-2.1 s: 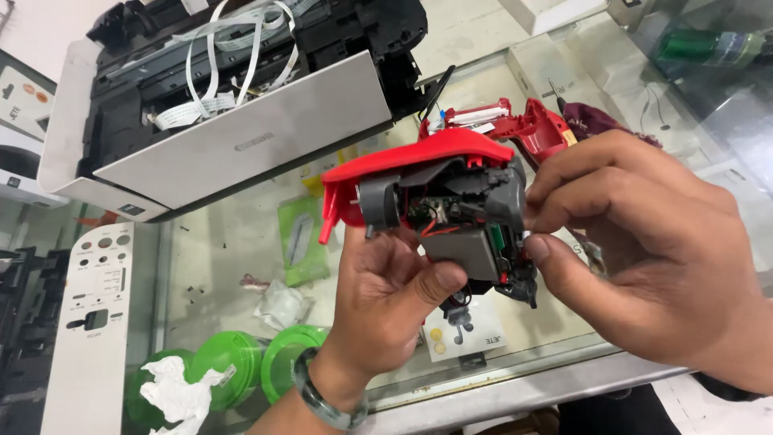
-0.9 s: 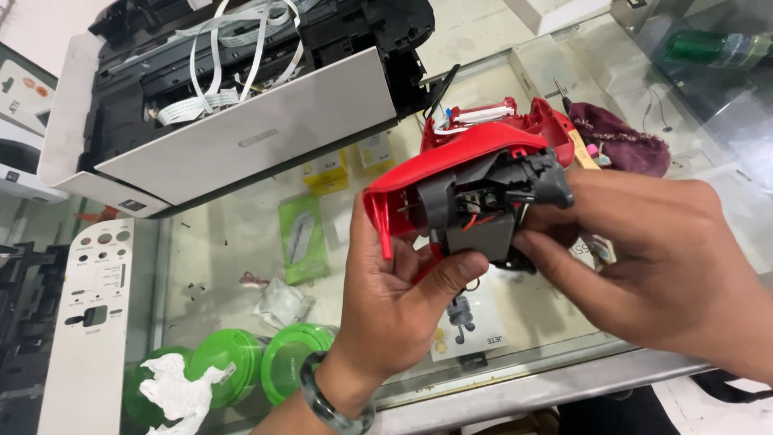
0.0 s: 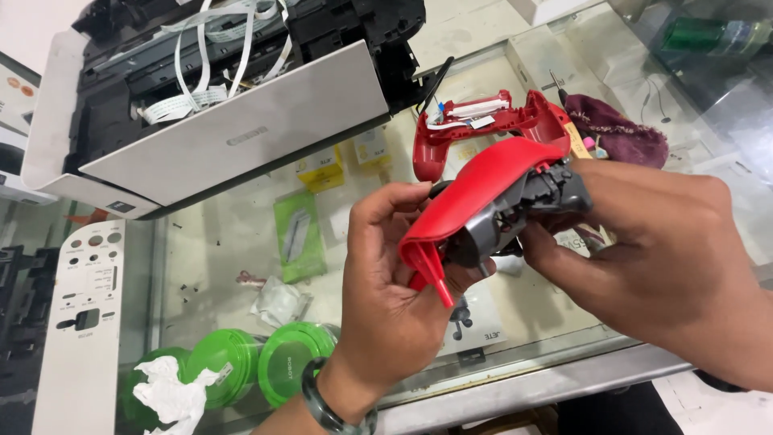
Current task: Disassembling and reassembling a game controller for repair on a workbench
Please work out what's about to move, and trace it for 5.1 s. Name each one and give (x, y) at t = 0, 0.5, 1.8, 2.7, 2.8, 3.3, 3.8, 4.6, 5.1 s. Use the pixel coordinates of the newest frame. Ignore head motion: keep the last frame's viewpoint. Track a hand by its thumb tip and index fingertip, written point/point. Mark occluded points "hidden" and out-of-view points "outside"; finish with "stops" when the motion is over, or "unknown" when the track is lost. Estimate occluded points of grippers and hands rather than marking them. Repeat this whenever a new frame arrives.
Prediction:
red game controller with exposed circuit board: (493, 217) (441, 197) (455, 210) (445, 204) (446, 202) (440, 225) (471, 223) (461, 262) (471, 255)
left hand: (476, 268)/(426, 194) (440, 213)/(408, 164) (433, 214)/(464, 207) (420, 207)/(422, 171) (412, 203)/(424, 170) (410, 210)/(420, 173) (385, 196)/(411, 161) (393, 253)/(412, 246) (393, 241)/(398, 253)
right hand: (532, 215)/(546, 221) (491, 195)/(487, 177) (481, 251)/(480, 192) (489, 171)/(462, 161) (484, 165)/(477, 161) (468, 224)/(489, 199) (476, 245)/(486, 196) (476, 279)/(454, 238) (557, 186)/(530, 214)

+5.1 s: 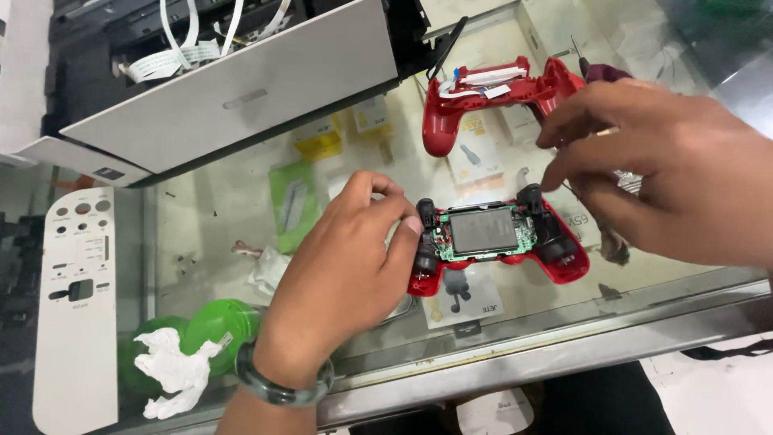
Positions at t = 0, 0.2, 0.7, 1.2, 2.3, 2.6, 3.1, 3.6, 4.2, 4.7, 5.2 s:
red game controller with exposed circuit board: (489, 238) (490, 235) (490, 229) (468, 193) (455, 188) (452, 187) (450, 182) (449, 159) (456, 157) (463, 157) (447, 163)
left hand: (408, 221)/(411, 233) (416, 235)/(419, 261) (438, 228)/(446, 271) (417, 201)/(427, 244) (392, 196)/(411, 187) (387, 193)/(407, 185) (387, 187)/(407, 183) (374, 189)/(352, 155) (408, 180)/(364, 122) (416, 181)/(372, 125) (398, 170)/(367, 129)
right hand: (585, 167)/(553, 196) (572, 224)/(548, 235) (571, 226)/(544, 243) (513, 169)/(512, 204) (501, 180)/(493, 196) (504, 186)/(499, 198) (505, 183)/(495, 192) (514, 167)/(506, 171) (520, 164)/(510, 174) (529, 155)/(517, 173) (516, 172)/(507, 177)

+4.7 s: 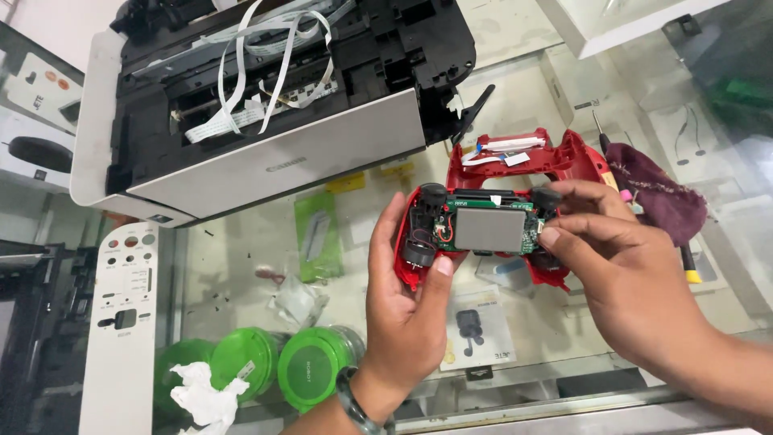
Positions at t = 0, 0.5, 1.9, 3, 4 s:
red game controller with exposed circuit board: (486, 232) (471, 236) (460, 263) (475, 273) (475, 279)
left hand: (442, 260)/(403, 200) (426, 246)/(397, 195) (481, 281)/(412, 216) (491, 307)/(438, 208) (476, 308)/(464, 227)
right hand: (549, 232)/(536, 245) (536, 249)/(527, 251) (535, 306)/(527, 301) (526, 295)/(505, 286) (514, 309)/(500, 309)

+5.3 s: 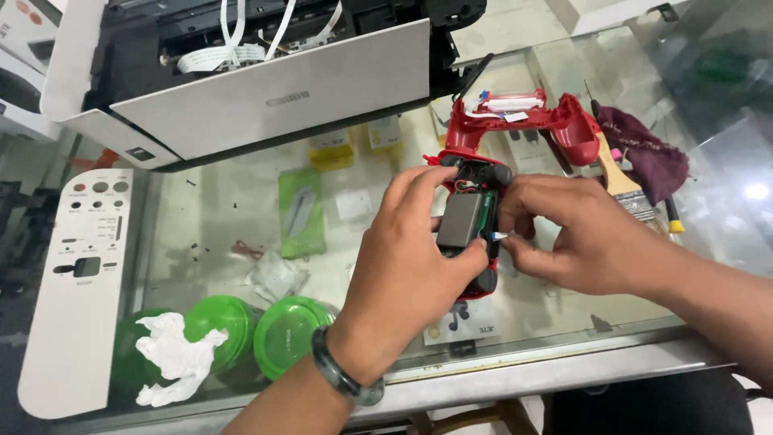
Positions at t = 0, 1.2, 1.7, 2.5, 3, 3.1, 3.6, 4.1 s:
red game controller with exposed circuit board: (469, 222) (479, 182) (484, 186) (480, 193) (477, 188) (476, 186) (477, 189) (485, 193)
left hand: (477, 243)/(460, 173) (497, 229)/(453, 156) (496, 229)/(462, 159) (495, 229)/(461, 160) (492, 226)/(455, 157) (493, 222)/(454, 156) (500, 235)/(456, 153) (501, 241)/(462, 159)
right hand: (510, 241)/(515, 235) (513, 229)/(510, 201) (510, 215)/(477, 193) (506, 211)/(497, 207) (510, 201)/(495, 199) (512, 203)/(493, 197) (509, 211)/(502, 186) (506, 230)/(497, 216)

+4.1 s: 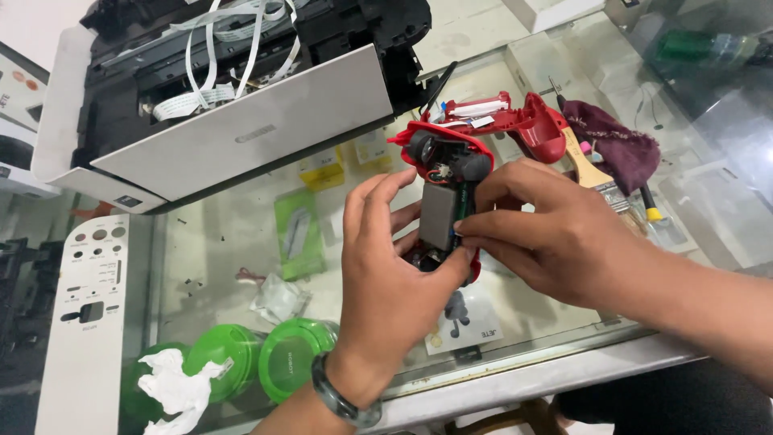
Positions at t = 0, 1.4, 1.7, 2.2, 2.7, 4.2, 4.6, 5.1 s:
red game controller with exposed circuit board: (447, 205) (438, 197) (443, 197) (440, 198) (433, 197) (433, 194) (436, 187) (440, 184)
left hand: (468, 250)/(421, 174) (471, 242)/(412, 176) (471, 241)/(418, 180) (469, 239)/(417, 179) (465, 232)/(405, 178) (463, 234)/(404, 173) (465, 230)/(449, 221) (459, 227)/(456, 230)
right hand: (472, 240)/(461, 227) (488, 219)/(492, 216) (492, 219)/(495, 221) (485, 227)/(492, 229) (476, 226)/(502, 191) (475, 221)/(491, 208) (469, 222)/(457, 199) (466, 228)/(463, 200)

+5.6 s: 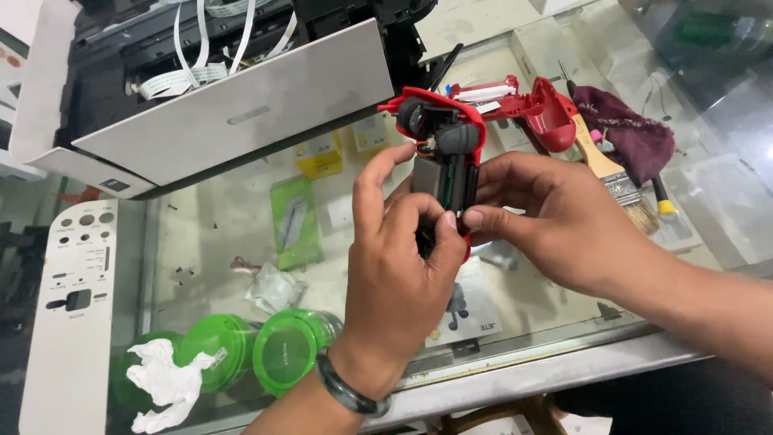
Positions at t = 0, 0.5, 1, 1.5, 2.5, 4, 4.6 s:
red game controller with exposed circuit board: (444, 174) (448, 178) (443, 194) (438, 197) (425, 207) (455, 198) (497, 263)
left hand: (445, 217)/(439, 226) (441, 213)/(438, 219) (424, 202)/(394, 180) (429, 208)/(415, 164) (444, 230)/(426, 170) (456, 218)/(419, 178) (463, 291)/(435, 285)
right hand: (468, 221)/(468, 197) (469, 214)/(460, 193) (478, 204)/(452, 185) (476, 211)/(455, 181) (469, 245)/(458, 177) (483, 207)/(482, 145) (527, 285)/(575, 248)

